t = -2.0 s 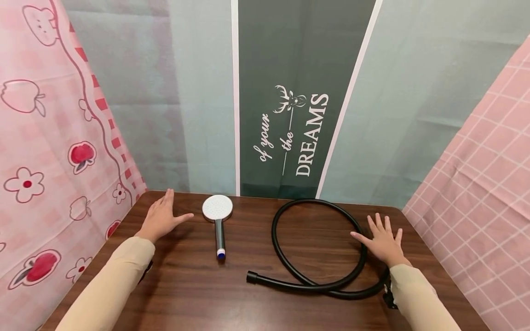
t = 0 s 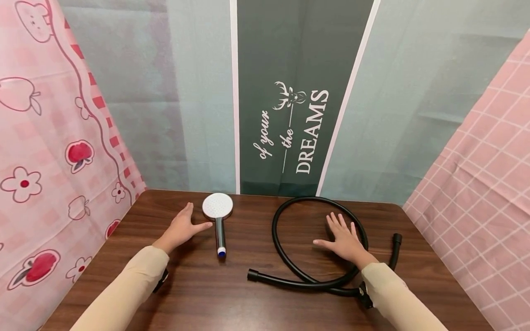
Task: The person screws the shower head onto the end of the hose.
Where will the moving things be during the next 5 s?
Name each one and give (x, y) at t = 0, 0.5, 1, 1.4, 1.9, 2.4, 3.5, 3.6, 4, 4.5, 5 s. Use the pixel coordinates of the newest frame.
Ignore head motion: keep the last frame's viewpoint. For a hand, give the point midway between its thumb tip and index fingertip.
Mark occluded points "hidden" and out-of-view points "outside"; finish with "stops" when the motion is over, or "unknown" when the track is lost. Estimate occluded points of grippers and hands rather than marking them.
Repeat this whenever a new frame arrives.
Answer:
left hand: (204, 214) (207, 216) (211, 218) (214, 219) (217, 223) (221, 227) (221, 229) (220, 230) (219, 230) (222, 234) (224, 231)
right hand: (328, 231) (317, 234) (310, 237) unknown

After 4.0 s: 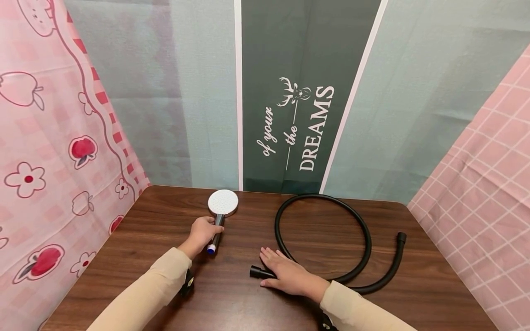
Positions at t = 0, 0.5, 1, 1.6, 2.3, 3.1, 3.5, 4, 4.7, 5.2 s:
white and chrome shower head: (221, 214) (221, 215) (222, 215) (223, 215) (221, 206) (212, 184) (209, 178) (204, 176) (207, 177) (204, 180)
left hand: (222, 227) (225, 231) (227, 229) (229, 229) (231, 218) (227, 195) (226, 188) stops
right hand: (264, 271) (263, 274) (262, 272) (264, 260) (264, 247) (260, 237) (260, 239) (260, 234) (261, 229) (260, 227)

